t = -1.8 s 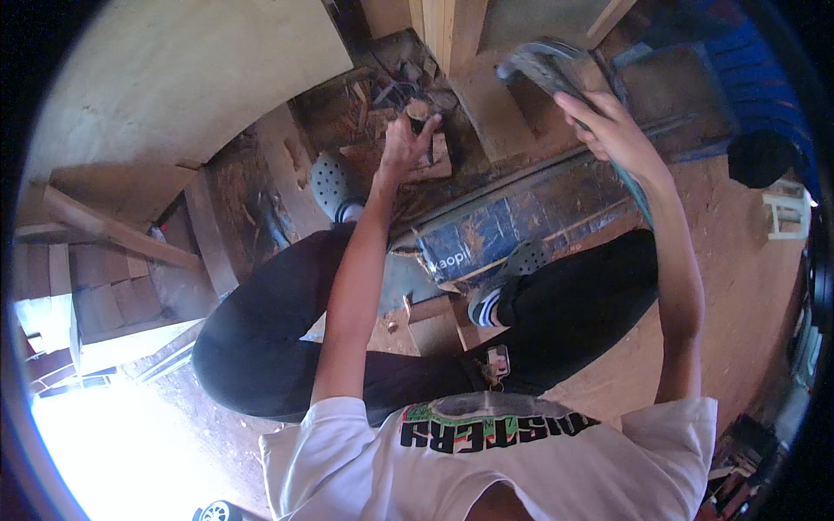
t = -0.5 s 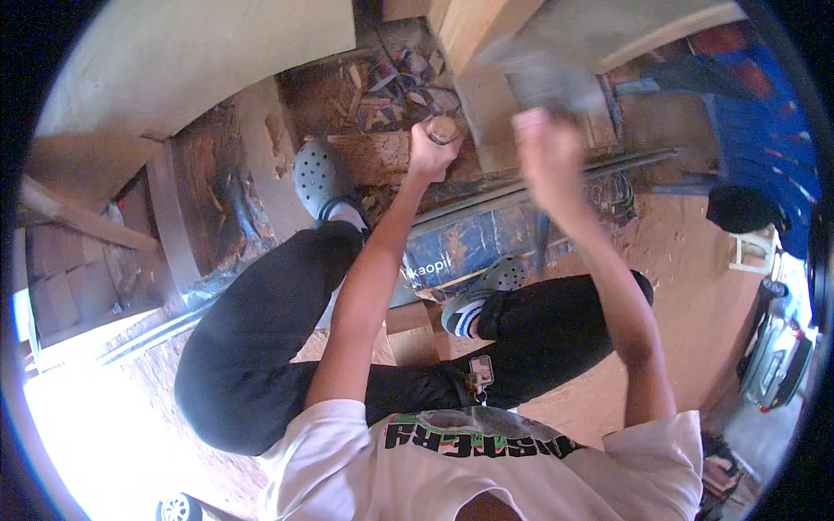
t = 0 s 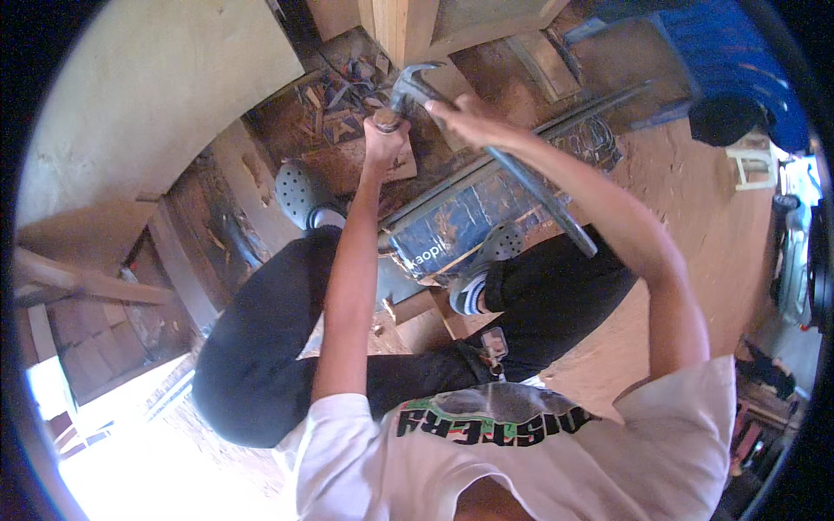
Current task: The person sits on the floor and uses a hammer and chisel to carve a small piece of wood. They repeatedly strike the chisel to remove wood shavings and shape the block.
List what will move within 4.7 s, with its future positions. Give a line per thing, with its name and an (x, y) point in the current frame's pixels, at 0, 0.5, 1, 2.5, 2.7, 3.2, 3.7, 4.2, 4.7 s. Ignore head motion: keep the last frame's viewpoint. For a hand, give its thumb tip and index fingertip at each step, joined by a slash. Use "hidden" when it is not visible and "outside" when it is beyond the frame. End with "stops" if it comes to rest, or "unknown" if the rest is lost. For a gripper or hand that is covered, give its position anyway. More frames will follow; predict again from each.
claw hammer: (437, 102) (428, 100) (439, 87) (484, 149) (470, 139) (424, 75) (417, 94) (428, 100) (443, 89)
wooden-handled chisel: (386, 121) (390, 118) (392, 115) (377, 110) (372, 114) (391, 121) (396, 124) stops
left hand: (409, 121)/(399, 122) (410, 117)/(406, 117) (412, 118)/(407, 118) (393, 104)/(391, 109) (388, 104)/(388, 108) (403, 118)/(398, 115) (410, 118)/(403, 117) stops
right hand: (414, 98)/(448, 105) (410, 93)/(443, 108) (420, 95)/(453, 113) (485, 156)/(496, 186) (470, 150)/(486, 177) (411, 85)/(441, 104) (415, 93)/(446, 114) (408, 97)/(444, 109) (434, 100)/(462, 127)

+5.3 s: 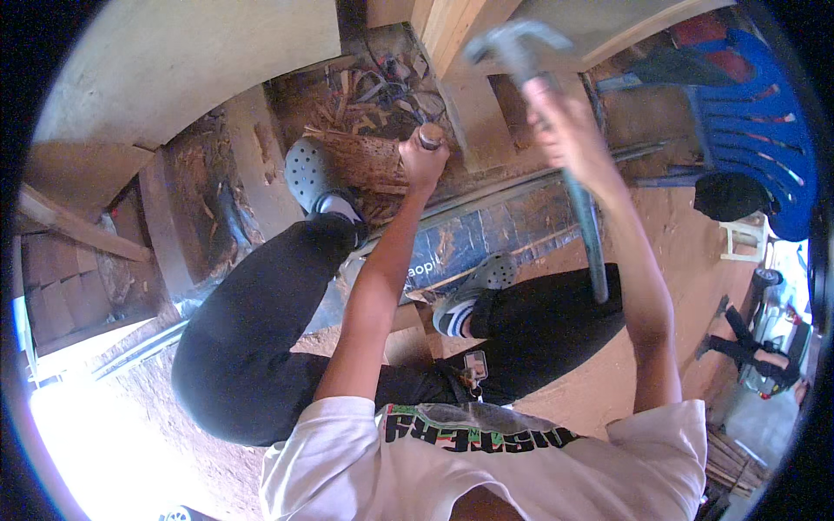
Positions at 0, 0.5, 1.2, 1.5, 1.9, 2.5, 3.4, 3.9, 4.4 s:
claw hammer: (528, 72) (503, 143) (501, 173) (506, 180) (516, 212) (509, 225) stops
wooden-handled chisel: (430, 135) (427, 131) (428, 104) (425, 107) (408, 148) (361, 193) (385, 169) (391, 148) (378, 155)
left hand: (442, 140)/(434, 137) (439, 137)/(436, 129) (439, 114)/(430, 110) (432, 113)/(422, 115) (421, 133)/(409, 137) (369, 167)/(369, 173) (402, 160)/(380, 155) (414, 140)/(388, 138) (400, 147)/(376, 149)
right hand: (541, 92)/(541, 129) (510, 155)/(518, 184) (505, 180)/(502, 215) (509, 188)/(504, 220) (519, 221)/(513, 251) (510, 237)/(506, 264) unknown

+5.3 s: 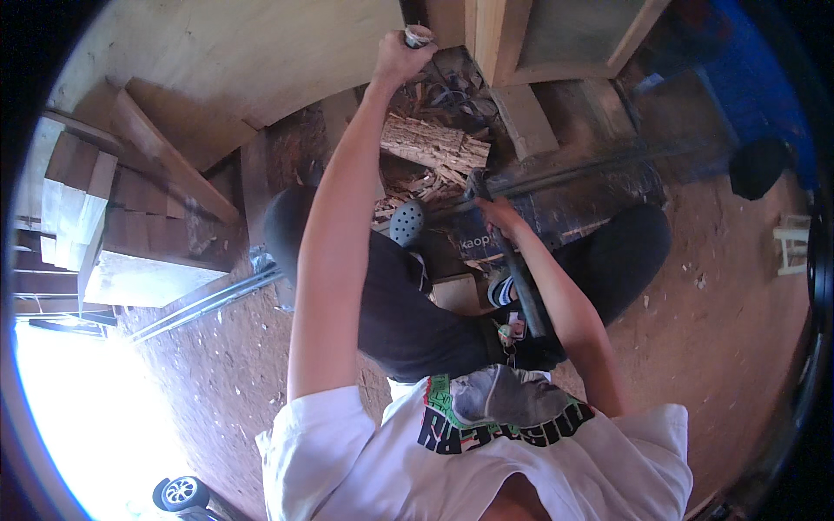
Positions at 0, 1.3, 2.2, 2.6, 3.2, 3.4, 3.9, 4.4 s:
claw hammer: (485, 198) (487, 150) (464, 143) (421, 108) (416, 79) (429, 39) (409, 27) (411, 26)
wooden-handled chisel: (416, 39) (359, 103) (348, 116) (375, 112) (393, 116) (396, 115) (389, 120) (387, 122)
rough wood block: (434, 146) (430, 132) (412, 121) stops
left hand: (432, 48)/(426, 40) (372, 92)/(369, 100) (365, 102)/(361, 113) (384, 107)/(382, 115) (403, 115)/(397, 110) (403, 119)/(397, 113) (398, 119)/(395, 119) (393, 120)/(392, 121)
right hand: (477, 201)/(483, 212) (479, 154)/(483, 167) (457, 153)/(471, 166) (413, 121)/(432, 125) (405, 87)/(428, 100) (431, 47)/(439, 70) (396, 49)/(411, 62) (396, 44)/(412, 66)

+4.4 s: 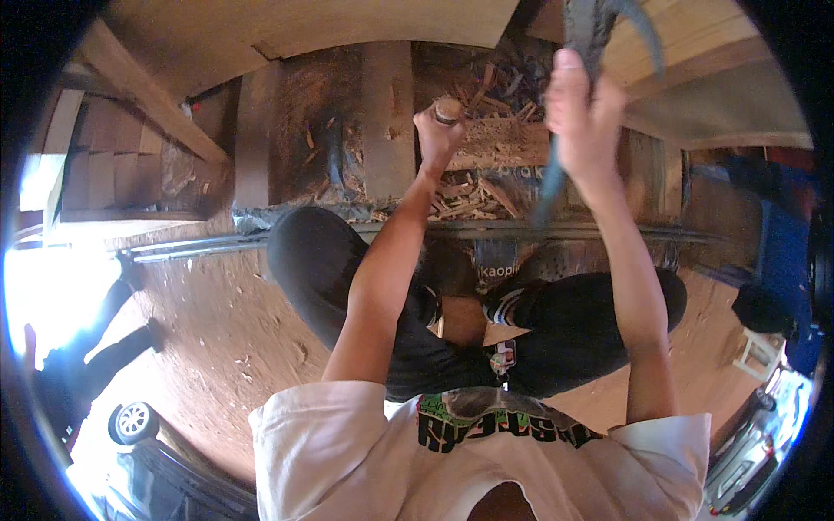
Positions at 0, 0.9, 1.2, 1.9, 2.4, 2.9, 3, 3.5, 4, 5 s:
claw hammer: (584, 55) (525, 160) (527, 158) (518, 158) stops
wooden-handled chisel: (447, 112) (424, 85) (413, 81) (379, 137) (396, 127) (384, 137) (374, 136) (389, 106) (384, 110) (403, 109)
rough wood block: (498, 143) (487, 148) stops
left hand: (457, 113)/(453, 112) (437, 85)/(427, 93) (427, 81)/(421, 90) (382, 116)/(386, 119) (420, 116)/(410, 126) (403, 116)/(399, 132) (391, 114)/(385, 129) (406, 88)/(401, 91) (380, 76)/(381, 78) (425, 97)/(402, 100)
right hand: (554, 70)/(548, 102) (516, 161)/(529, 175) (519, 160)/(530, 185) (510, 164)/(520, 179) (505, 163)/(515, 179) (508, 165)/(516, 182) stops

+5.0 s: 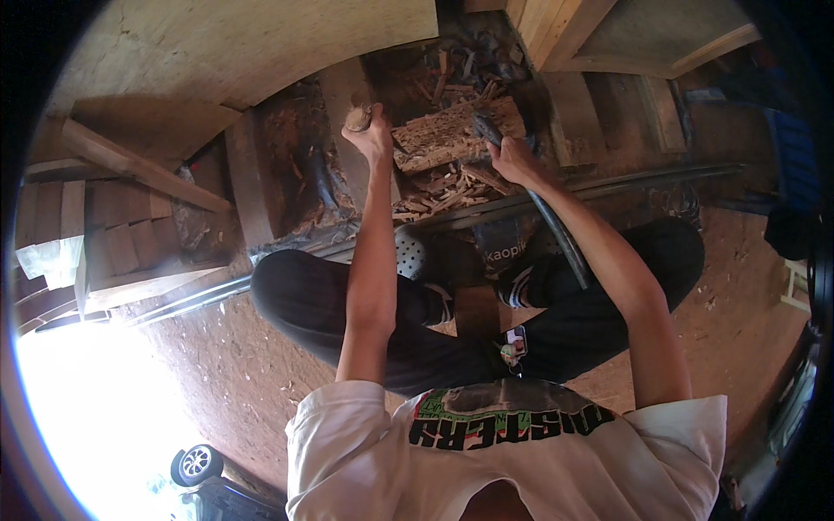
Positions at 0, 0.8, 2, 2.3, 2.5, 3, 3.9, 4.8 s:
claw hammer: (493, 135) (493, 137) outside (418, 20) outside outside (484, 145) (503, 154)
wooden-handled chisel: (361, 121) (376, 119) (395, 102) (398, 104) (400, 103) (405, 104) (391, 85) (396, 100)
left hand: (377, 103)/(359, 112) (391, 107)/(371, 110) (408, 98)/(406, 105) (414, 100)/(409, 106) (414, 99)/(410, 105) (414, 101)/(413, 107) (408, 82)/(406, 88) (412, 99)/(410, 104)
right hand: (488, 146)/(504, 161) (488, 148)/(504, 157) outside/(421, 20) (422, 31)/(465, 49) outside outside (476, 153)/(491, 157) (490, 163)/(504, 179)

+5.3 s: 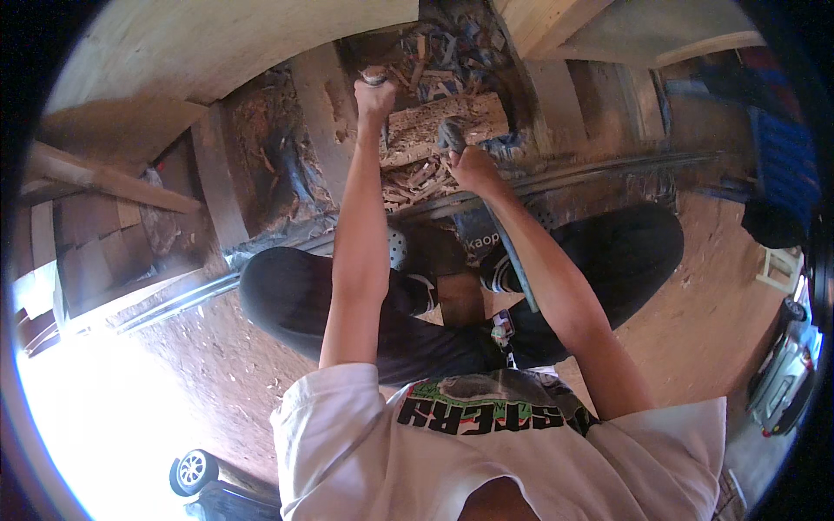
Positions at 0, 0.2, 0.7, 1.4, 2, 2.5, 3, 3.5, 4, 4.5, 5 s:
claw hammer: (456, 145) (454, 148) (456, 144) (456, 148) (432, 155) (417, 166) (453, 157) (463, 157) (447, 167) (449, 167) (443, 158)
wooden-handled chisel: (374, 78) (365, 84) (315, 106) (319, 133) (322, 153) (277, 166) (343, 127) (361, 115) (332, 122) (337, 121) (342, 120)
left hand: (387, 78)/(385, 84) (375, 80)/(371, 91) (318, 87)/(322, 92) (325, 114)/(322, 116) (319, 133)/(325, 138) (276, 140)/(272, 153) (358, 102)/(345, 111) (379, 96)/(370, 110) (351, 99)/(346, 114) (354, 103)/(341, 113) (351, 104)/(350, 118)
right hand: (448, 152)/(463, 165) (448, 159)/(467, 170) (445, 152)/(463, 163) (445, 150)/(458, 168) (425, 160)/(442, 178) (415, 177)/(432, 177) (446, 168)/(449, 173) (456, 167)/(457, 175) (443, 177)/(447, 189) (442, 179)/(452, 194) (437, 170)/(449, 185)

